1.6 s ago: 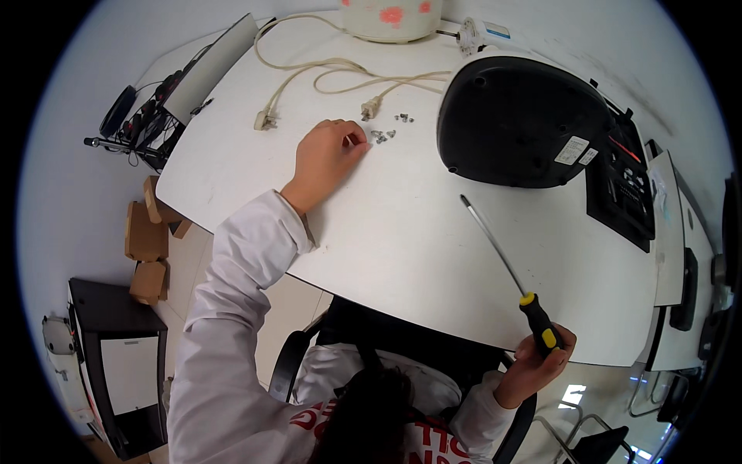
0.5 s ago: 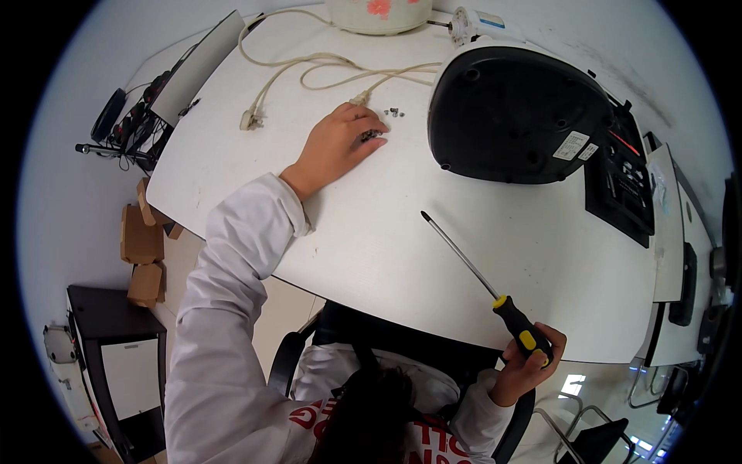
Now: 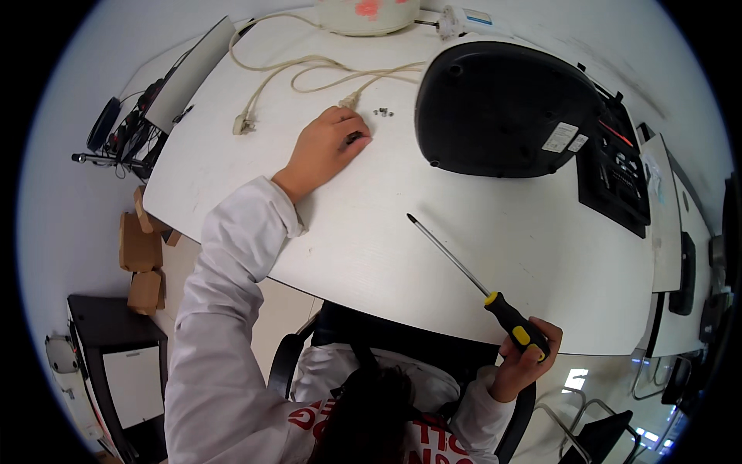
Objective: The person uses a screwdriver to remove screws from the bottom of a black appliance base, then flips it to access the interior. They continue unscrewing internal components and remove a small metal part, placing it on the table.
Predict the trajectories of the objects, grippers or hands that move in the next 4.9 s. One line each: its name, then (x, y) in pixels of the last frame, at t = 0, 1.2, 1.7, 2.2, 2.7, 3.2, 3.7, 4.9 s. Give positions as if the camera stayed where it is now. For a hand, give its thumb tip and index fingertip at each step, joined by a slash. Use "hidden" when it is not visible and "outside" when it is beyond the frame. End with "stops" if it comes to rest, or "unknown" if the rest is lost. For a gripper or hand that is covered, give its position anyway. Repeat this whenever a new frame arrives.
black and yellow screwdriver: (490, 298) (560, 306) (563, 302) (566, 297) (575, 282) (579, 235) (589, 208) (589, 189)
black appliance base cover: (507, 111) (507, 111) (507, 111) (504, 112) (481, 68) (470, 56) (465, 44) (469, 44)
left hand: (364, 141)/(363, 134) (346, 149)/(349, 132) (341, 146)/(343, 139) (446, 146)/(423, 105) (420, 84)/(422, 78) (406, 69)/(416, 68) (402, 60)/(411, 62) (400, 57)/(415, 67)
right hand: (541, 355)/(534, 318) (582, 362)/(572, 336) unknown

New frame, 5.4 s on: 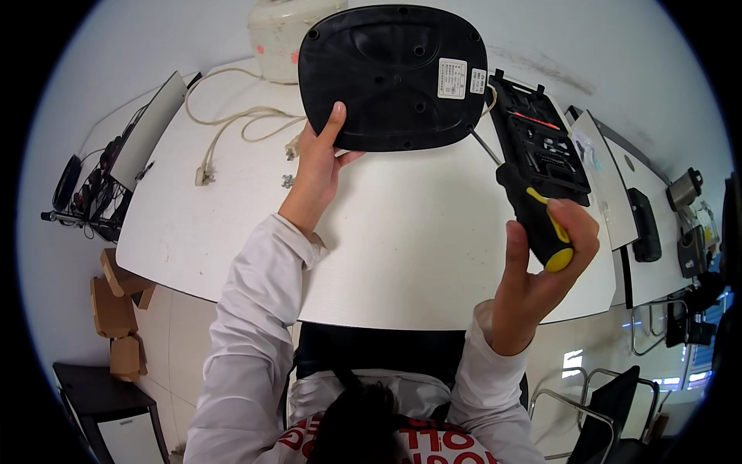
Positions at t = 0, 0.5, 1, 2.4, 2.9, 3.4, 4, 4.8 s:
black and yellow screwdriver: (507, 173) (519, 201) (513, 232) (510, 232) (516, 230) (516, 231) (515, 230) (520, 228)
black appliance base cover: (393, 79) (412, 96) (437, 134) stops
left hand: (337, 101)/(349, 106) (365, 120)/(367, 121) (398, 165)/(390, 151) (528, 252)/(521, 263) (528, 252)/(533, 259) (527, 248)/(522, 250) (528, 245)/(526, 251) (528, 244)/(530, 247)
right hand: (498, 221)/(554, 208) (528, 265)/(564, 247) (526, 285)/(539, 264) (524, 287)/(559, 272) (528, 288)/(540, 269) (543, 284)/(553, 270) (520, 296)/(533, 264) (539, 281)/(554, 260)

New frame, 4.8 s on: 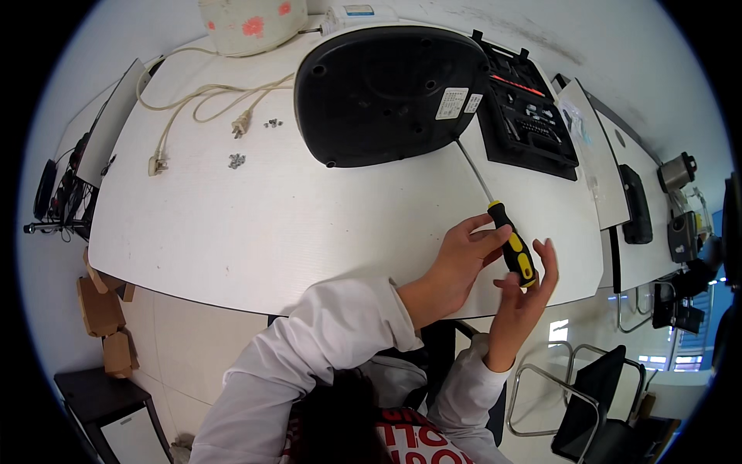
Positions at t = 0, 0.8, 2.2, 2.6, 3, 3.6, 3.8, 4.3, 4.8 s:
right hand: (515, 267)/(533, 243) (524, 264)/(531, 246) (500, 272)/(529, 243) (508, 265)/(525, 243) (508, 269)/(530, 251) (502, 270)/(543, 244) (515, 266)/(521, 248) (517, 270)/(535, 249) (504, 269)/(525, 247)

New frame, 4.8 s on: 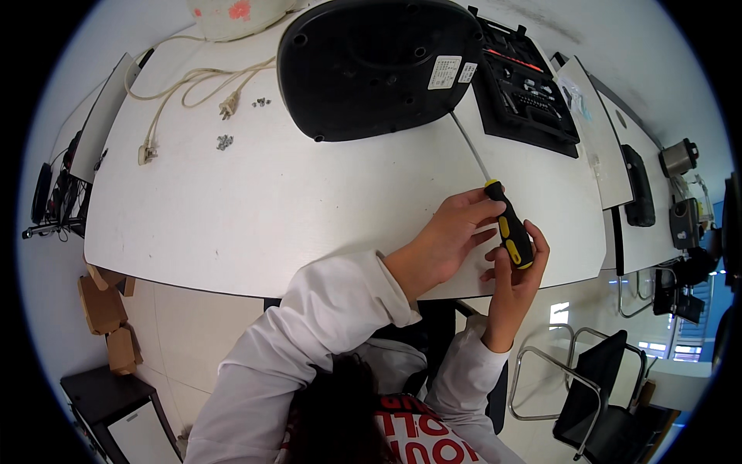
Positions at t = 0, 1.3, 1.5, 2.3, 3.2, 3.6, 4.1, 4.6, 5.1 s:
black and yellow screwdriver: (490, 183) (488, 181) (491, 181) (486, 188) (493, 210) (484, 253) (414, 246) (528, 258) (526, 283)
small metal screw: hidden hidden hidden hidden (508, 147) (439, 139) (270, 168) (188, 148) (234, 138)
left hand: (501, 203)/(504, 197) (493, 193)/(497, 206) (488, 195)/(492, 203) (472, 185)/(478, 185) (482, 197)/(484, 193) (413, 136)/(433, 134) (245, 161)/(255, 144) (177, 144)/(176, 147) (229, 138)/(224, 139)
right hand: (503, 246)/(525, 224) (492, 250)/(512, 236) (491, 251)/(516, 235) (473, 264)/(506, 242) (478, 283)/(514, 268) (483, 322)/(523, 311) (464, 310)/(474, 269) (541, 260)/(530, 235) (554, 249)/(548, 233)

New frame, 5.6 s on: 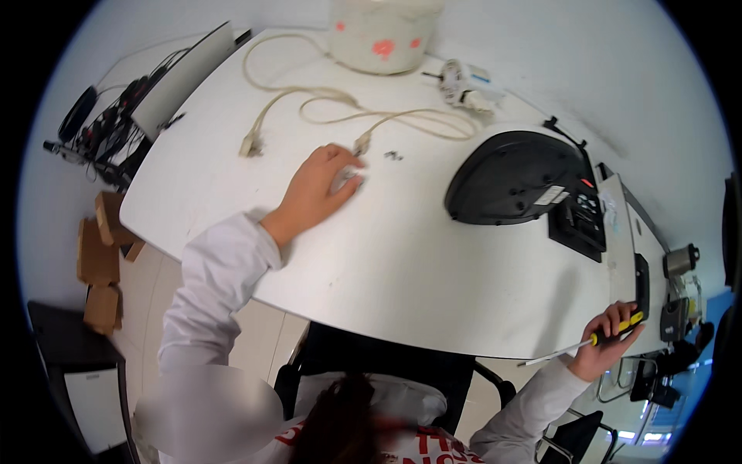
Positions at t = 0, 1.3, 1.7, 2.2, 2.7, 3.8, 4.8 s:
black and yellow screwdriver: (595, 339) (578, 216) (590, 256) (575, 340) (549, 359) (582, 358) (567, 365)
black appliance base cover: (517, 179) (516, 190) (525, 221) (518, 285) (505, 291) (566, 298) (574, 292)
white appliance housing with wiring: hidden (513, 171) (513, 171) (513, 171) (513, 171) (513, 171) (488, 167)
left hand: (353, 179)/(359, 163) (456, 214)/(479, 160) (452, 223)/(482, 196) (463, 276)/(487, 273) (452, 285)/(474, 278) (445, 213)/(447, 162) (429, 194)/(421, 173)
right hand: (640, 323)/(635, 307) (568, 208)/(589, 181) (577, 242)/(595, 221) (563, 337)/(576, 322) (537, 354)/(549, 338) (575, 357)/(587, 342) (612, 379)/(601, 348)

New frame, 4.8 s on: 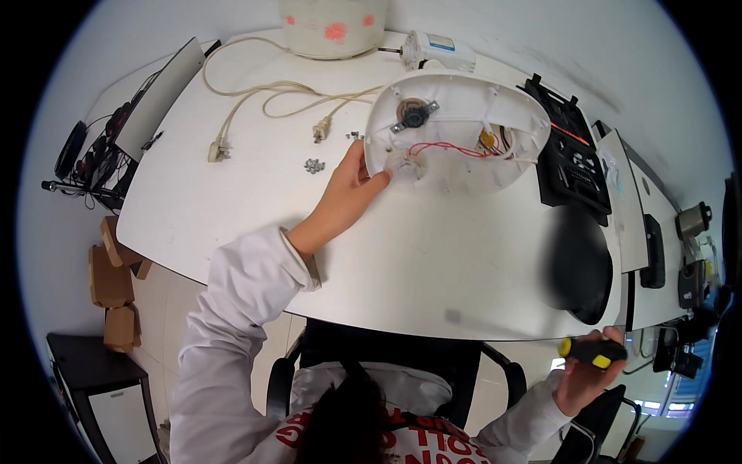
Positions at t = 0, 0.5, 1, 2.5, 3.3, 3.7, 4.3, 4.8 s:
black and yellow screwdriver: (570, 348) (527, 243) (520, 232) (485, 227) (477, 226) (483, 234) (465, 232) (457, 225)
left hand: (394, 170)/(387, 150) (397, 170)/(382, 166) (400, 170)/(383, 167) (405, 172)/(384, 172) (402, 174)/(389, 164) (395, 173)/(384, 158) (461, 282)/(472, 289) (431, 266)/(484, 274)
right hand: (623, 364)/(610, 328) (532, 320)/(560, 285) (532, 305)/(557, 273) (475, 317)/(509, 315) (445, 341)/(500, 323) (459, 354)/(464, 342) (445, 347)/(450, 334) (444, 340)/(454, 343)

